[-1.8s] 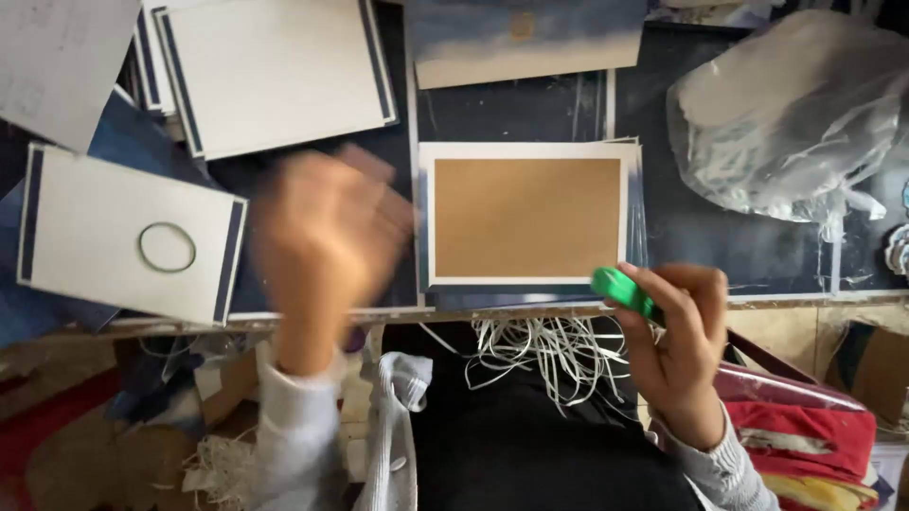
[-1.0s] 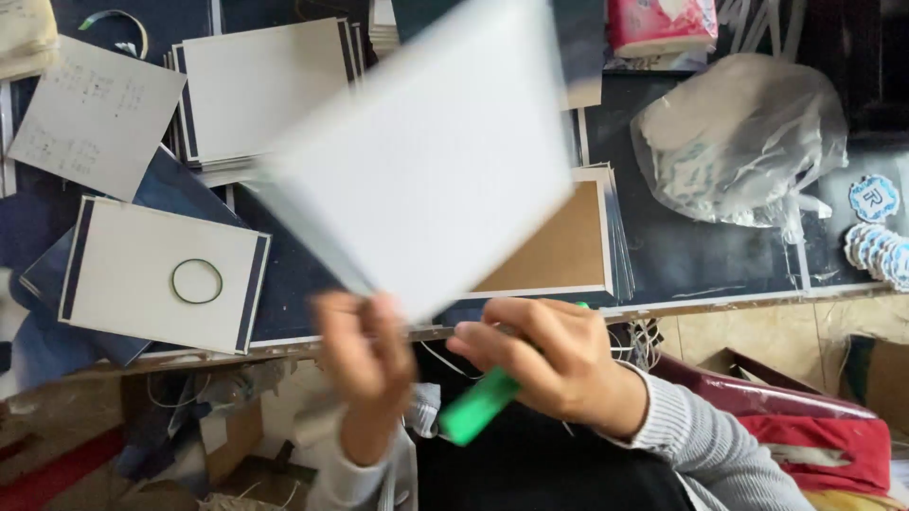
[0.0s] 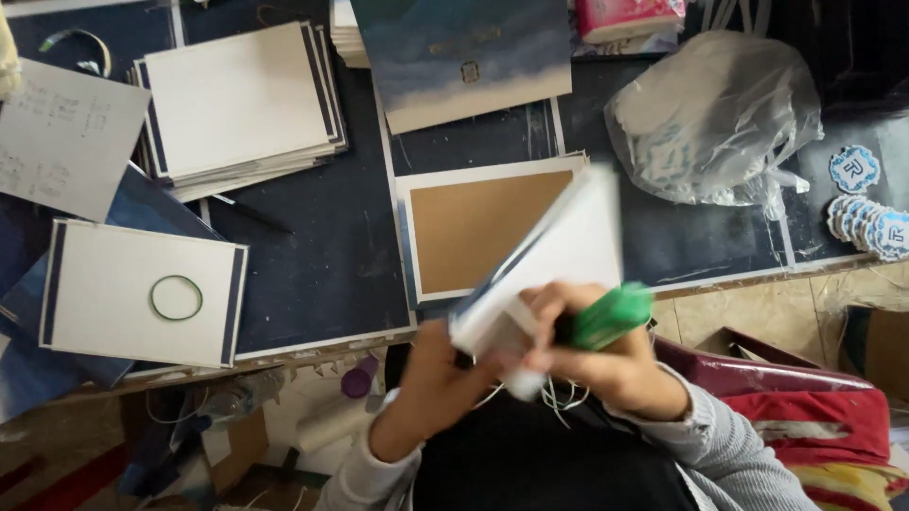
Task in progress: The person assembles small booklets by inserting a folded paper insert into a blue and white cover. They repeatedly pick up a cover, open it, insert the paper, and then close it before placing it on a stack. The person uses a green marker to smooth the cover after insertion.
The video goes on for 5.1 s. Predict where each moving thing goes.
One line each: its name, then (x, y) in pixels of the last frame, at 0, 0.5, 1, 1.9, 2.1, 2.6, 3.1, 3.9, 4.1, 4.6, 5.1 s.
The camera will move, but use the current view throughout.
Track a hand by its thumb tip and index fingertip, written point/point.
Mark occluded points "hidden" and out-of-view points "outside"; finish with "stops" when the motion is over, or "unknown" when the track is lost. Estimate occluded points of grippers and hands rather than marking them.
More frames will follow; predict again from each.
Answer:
green marker-like tool: (611, 317) (604, 340) (582, 355) (566, 266) (556, 271) (704, 261) (826, 309) (853, 257) (832, 254) (785, 245) (634, 239)
folded blue and white paper insert: (547, 263) (564, 287) (306, 219) (367, 370) (412, 335) (514, 260) (614, 315) (655, 178) (662, 179) (567, 260) (504, 207)
blue and white cover with brown inner panel: (486, 231) (486, 231) (486, 231) (486, 231) (486, 231) (486, 231) (486, 231) (437, 206) (493, 233) (487, 252) (487, 252)
thin white tape backing strip: (520, 315) (623, 305) (521, 302) hidden hidden hidden hidden hidden hidden hidden hidden
left hand: (508, 356)/(512, 338) (520, 343)/(538, 267) (268, 233)/(263, 226) (319, 313)/(324, 309) (357, 257)/(357, 296) (379, 239)/(377, 222) (391, 215)/(462, 201) (514, 263)/(497, 265) (526, 271)/(521, 218) (429, 265)/(447, 261) (414, 284)/(393, 295)
right hand: (530, 358)/(545, 348) (546, 346)/(562, 342) (541, 373)/(570, 375) (548, 307)/(523, 248) (502, 310)/(510, 285) (638, 250)/(658, 210) (753, 296)/(810, 249) (811, 284)/(819, 231) (786, 254)/(799, 201) (712, 243)/(751, 186) (581, 223)/(605, 190)

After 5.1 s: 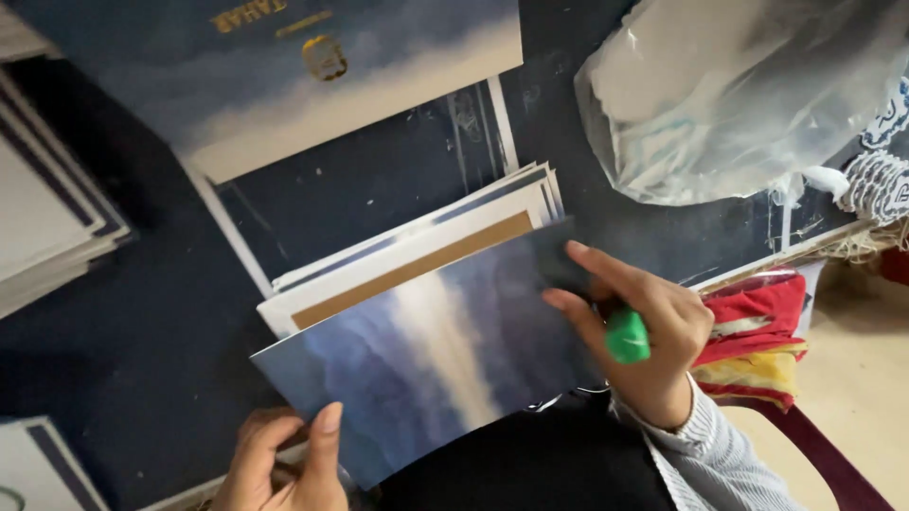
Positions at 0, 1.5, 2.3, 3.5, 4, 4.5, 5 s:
green marker-like tool: (626, 336) (575, 304) (598, 263) (590, 259) (559, 273) (557, 266) (624, 241)
folded blue and white paper insert: (440, 348) (424, 310) (464, 325) (435, 331) (428, 336) (441, 341) (457, 346)
left hand: (333, 407)/(308, 429) (309, 362)/(304, 386) (369, 412)/(363, 443) (316, 373)/(318, 412) (322, 363)/(320, 385) (321, 359)/(322, 392) (379, 358)/(316, 397)
right hand: (548, 292)/(582, 250) (529, 256)/(542, 220) (539, 245)/(554, 208) (529, 239)/(547, 206) (528, 249)/(535, 213) (555, 277)/(543, 207) (664, 265)/(650, 230)

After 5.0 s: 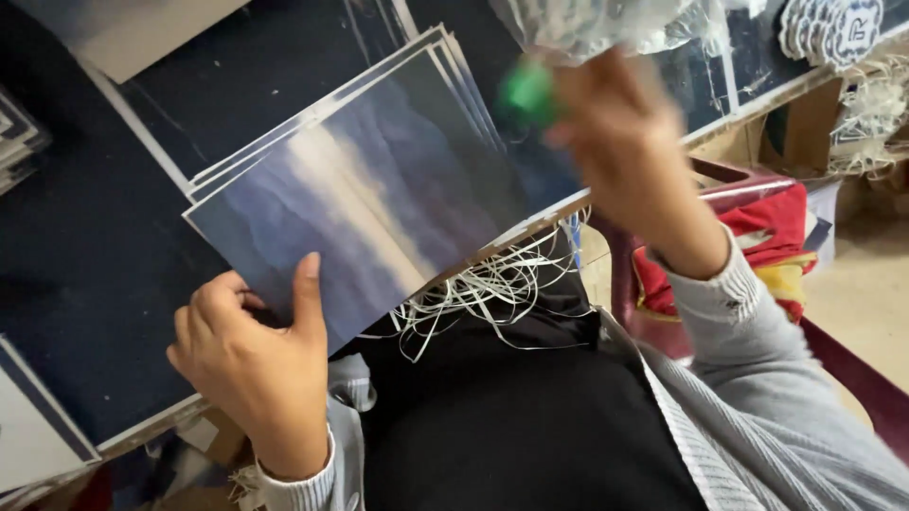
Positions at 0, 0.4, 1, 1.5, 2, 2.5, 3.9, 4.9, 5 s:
green marker-like tool: (528, 94) (465, 104) (304, 302) (363, 353) (523, 232) (494, 285) (400, 179) (396, 231) (395, 233)
folded blue and white paper insert: (358, 206) (354, 200) (334, 224) (326, 235) (310, 249) (331, 235) (338, 227) (359, 210) (361, 211)
left hand: (310, 255)/(249, 296) (321, 259)/(244, 306) (355, 340)/(299, 345) (233, 364)/(199, 335) (291, 345)/(266, 359) (291, 320)/(252, 329) (269, 281)/(219, 279) (212, 194)/(196, 216) (204, 194)/(192, 216)
right hand: (580, 119)/(543, 67) (499, 101)/(435, 93) (333, 283)/(251, 302) (370, 346)/(305, 380) (471, 281)/(515, 195) (489, 258)/(519, 205) (378, 218)/(360, 133) (390, 214)/(377, 158) (402, 208)/(372, 159)

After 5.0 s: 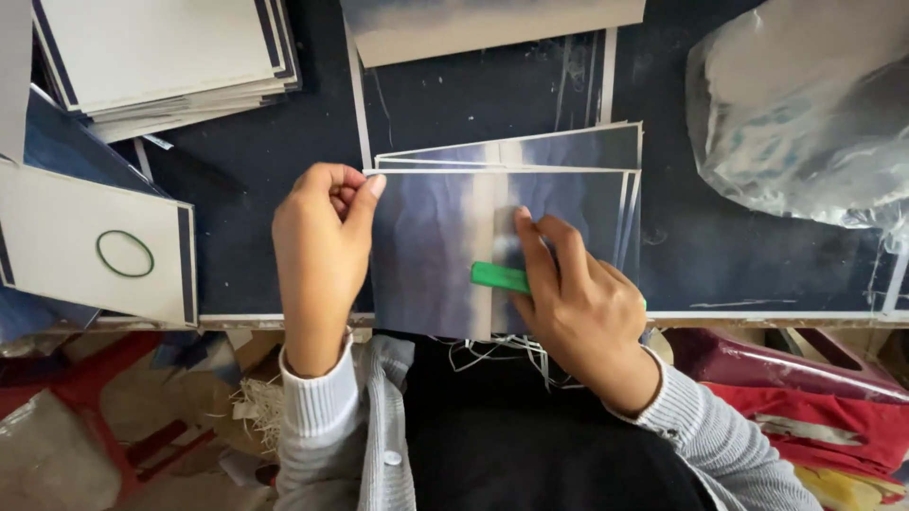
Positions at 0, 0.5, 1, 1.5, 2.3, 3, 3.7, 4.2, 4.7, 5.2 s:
green marker-like tool: (508, 280) (504, 279) (501, 278) (500, 275) (502, 274) (500, 275) (521, 273) (546, 250) (573, 224) (588, 229)
folded blue and white paper insert: (494, 253) (492, 260) (487, 268) (481, 273) (479, 259) (476, 273) (493, 278) (577, 214) (476, 257) (469, 223)
left hand: (380, 179)/(362, 190) (369, 186)/(361, 203) (383, 211)/(366, 229) (387, 229)/(375, 245) (370, 271)/(347, 240) (367, 275)/(367, 268) (417, 292)/(400, 307) (619, 364)/(564, 341) (394, 260)/(345, 292) (391, 241)/(364, 250)
right hand: (523, 261)/(523, 214) (512, 260)/(520, 218) (524, 259)/(519, 218) (515, 258)/(516, 219) (497, 267)/(513, 218) (496, 265)/(510, 220) (537, 284)/(514, 219) (577, 224)/(589, 221) (549, 231)/(560, 209) (556, 224)/(558, 202)

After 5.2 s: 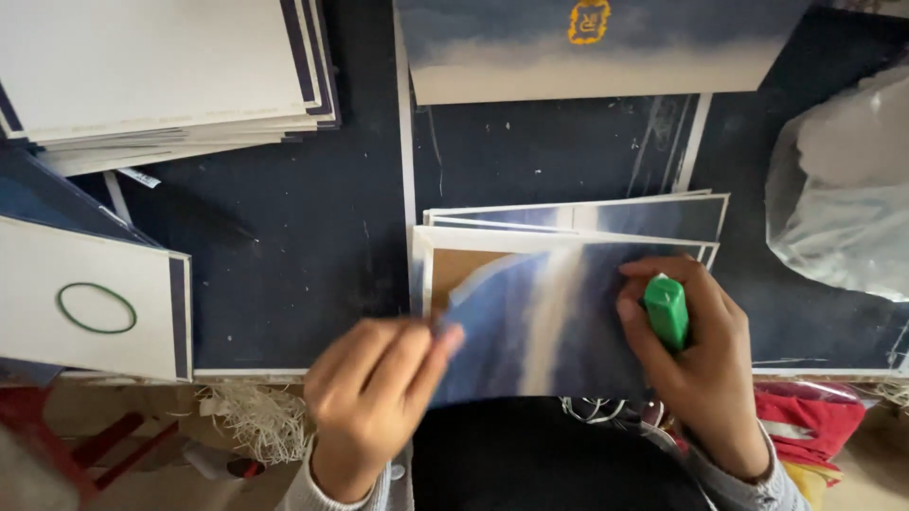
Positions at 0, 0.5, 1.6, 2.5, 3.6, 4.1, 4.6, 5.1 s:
green marker-like tool: (666, 311) (669, 312) (659, 314) (593, 314) (536, 461) (680, 354) (490, 329) (532, 319)
folded blue and white paper insert: (557, 319) (554, 319) (547, 317) (593, 325) (594, 343) (538, 337) (588, 283) (608, 323)
left hand: (463, 334)/(431, 344) (439, 311)/(420, 342) (425, 278)/(400, 326) (501, 385)/(416, 321) (553, 427)/(480, 325) (441, 377)/(416, 363) (455, 355)/(449, 348) (477, 372)/(437, 337)
right hand: (628, 300)/(630, 275) (628, 296)/(634, 274) (621, 296)/(629, 274) (607, 300)/(576, 296) (569, 466)/(524, 449) (656, 358)/(735, 359) (534, 367)/(515, 332) (591, 359)/(581, 331)

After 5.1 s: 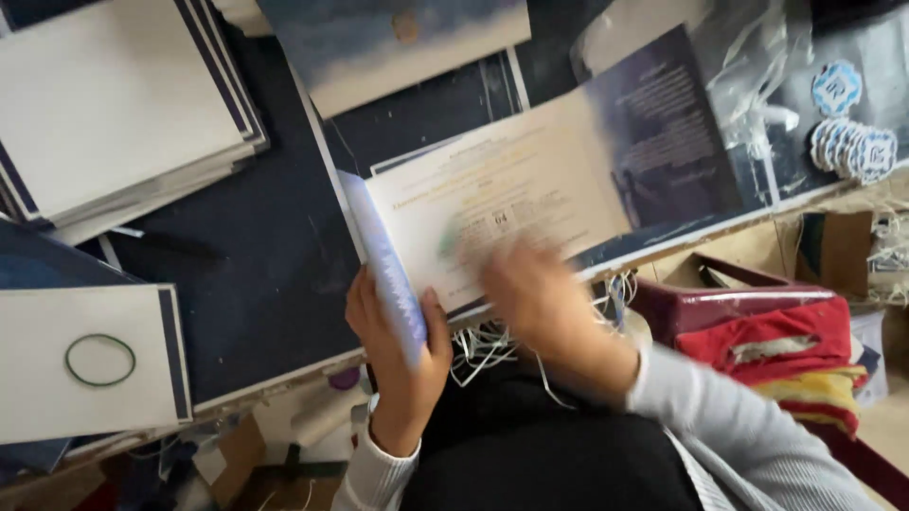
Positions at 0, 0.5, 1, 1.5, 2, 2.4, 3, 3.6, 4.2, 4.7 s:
green marker-like tool: (457, 238) (765, 165) (457, 212) (463, 218) (777, 203) (494, 235) (551, 306) (474, 383) (622, 291) (652, 290)
folded blue and white paper insert: (497, 199) (532, 209) (475, 212) (475, 212) hidden hidden hidden hidden hidden hidden
blue and white cover with brown inner panel: (401, 40) (401, 40) (401, 40) outside (508, 199) (496, 212) stops
folded blue and white paper insert: (102, 102) (102, 102) (102, 102) (102, 102) (102, 102) (102, 102) outside (530, 192) (551, 336) outside
thin white tape backing strip: hidden hidden hidden hidden hidden hidden hidden hidden (516, 303) (487, 274)
left hand: (428, 293)/(382, 266) (484, 313)/(417, 232) (414, 35)/outside outside (505, 283)/(508, 259) (117, 147)/(40, 168) (70, 297)/outside (449, 303)/(430, 264) (468, 323)/(461, 311) outside
right hand: (517, 257)/(495, 230) (779, 156)/(792, 101) (480, 228)/(451, 191) (489, 229)/(457, 194) (747, 192)/(745, 194) (486, 248)/(485, 213) (505, 253)/(516, 236) (480, 318)/(475, 321) (527, 349)/(557, 327) (604, 325)/(621, 324)

